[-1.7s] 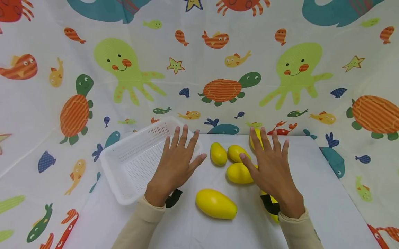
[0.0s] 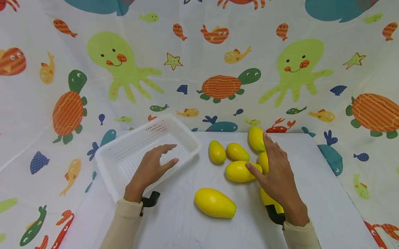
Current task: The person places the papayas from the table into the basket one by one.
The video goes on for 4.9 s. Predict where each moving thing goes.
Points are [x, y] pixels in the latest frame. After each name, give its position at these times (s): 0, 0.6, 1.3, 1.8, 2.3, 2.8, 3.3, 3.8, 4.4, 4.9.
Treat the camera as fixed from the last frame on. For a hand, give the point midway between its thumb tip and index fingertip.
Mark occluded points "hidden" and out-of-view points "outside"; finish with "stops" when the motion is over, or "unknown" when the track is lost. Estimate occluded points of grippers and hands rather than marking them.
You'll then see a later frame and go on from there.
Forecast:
white plastic basket: [147, 157] [147, 157] [147, 157] [147, 157] [146, 158] [147, 159] [148, 161] [152, 163] [156, 165] [161, 164]
left hand: [173, 154] [174, 162] [175, 167] [175, 167] [174, 167] [174, 170] [173, 175] [174, 181] [174, 189] [175, 193]
right hand: [252, 151] [261, 161] [264, 175] [268, 185] [268, 192] stops

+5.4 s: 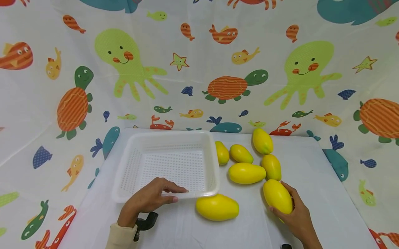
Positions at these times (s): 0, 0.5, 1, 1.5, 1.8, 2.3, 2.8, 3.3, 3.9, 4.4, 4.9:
left hand: [179, 197] [170, 185] [157, 178] [148, 174] [144, 173] [137, 168] [130, 163] [119, 162] stops

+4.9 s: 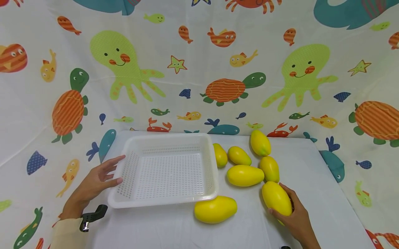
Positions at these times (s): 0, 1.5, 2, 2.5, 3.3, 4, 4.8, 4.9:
yellow papaya: [277, 201] [272, 187] [264, 179] [257, 173] [243, 164] [230, 160] [212, 159] [210, 159]
right hand: [272, 196] [266, 183] [258, 176] [251, 171] [237, 162] [224, 160] [205, 159] [203, 159]

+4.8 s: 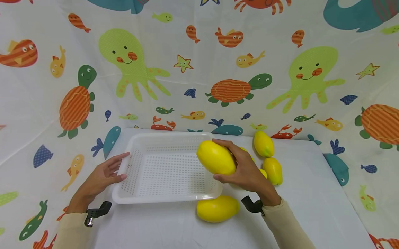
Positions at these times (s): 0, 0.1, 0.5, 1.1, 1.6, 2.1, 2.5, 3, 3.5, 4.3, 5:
yellow papaya: [216, 158] [215, 158] [208, 160] [200, 164] [198, 167] [194, 171] [192, 175] [189, 177] [187, 178] [187, 181] [189, 183]
right hand: [210, 159] [208, 159] [200, 161] [193, 165] [190, 168] [187, 173] [185, 177] [182, 179] [179, 180] [181, 183] [181, 185]

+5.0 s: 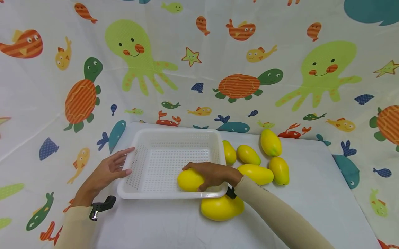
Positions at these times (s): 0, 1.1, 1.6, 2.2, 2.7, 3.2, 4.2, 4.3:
yellow papaya: [194, 181] [194, 171] stops
right hand: [186, 182] [189, 166] [199, 165] [215, 165] [223, 174] [224, 185] [221, 203] [221, 204]

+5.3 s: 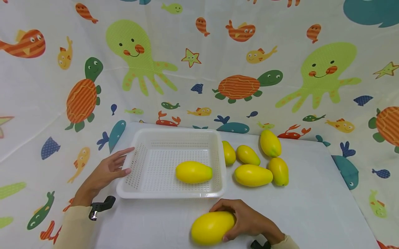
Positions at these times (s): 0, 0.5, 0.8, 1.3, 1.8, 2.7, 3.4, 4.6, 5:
large yellow papaya: [213, 228] [209, 230] [207, 229] [202, 222] [192, 206] [176, 181] [168, 175] [159, 177] [157, 176]
right hand: [213, 225] [207, 225] [205, 223] [202, 214] [191, 199] [175, 179] [167, 174] [155, 176] [152, 174]

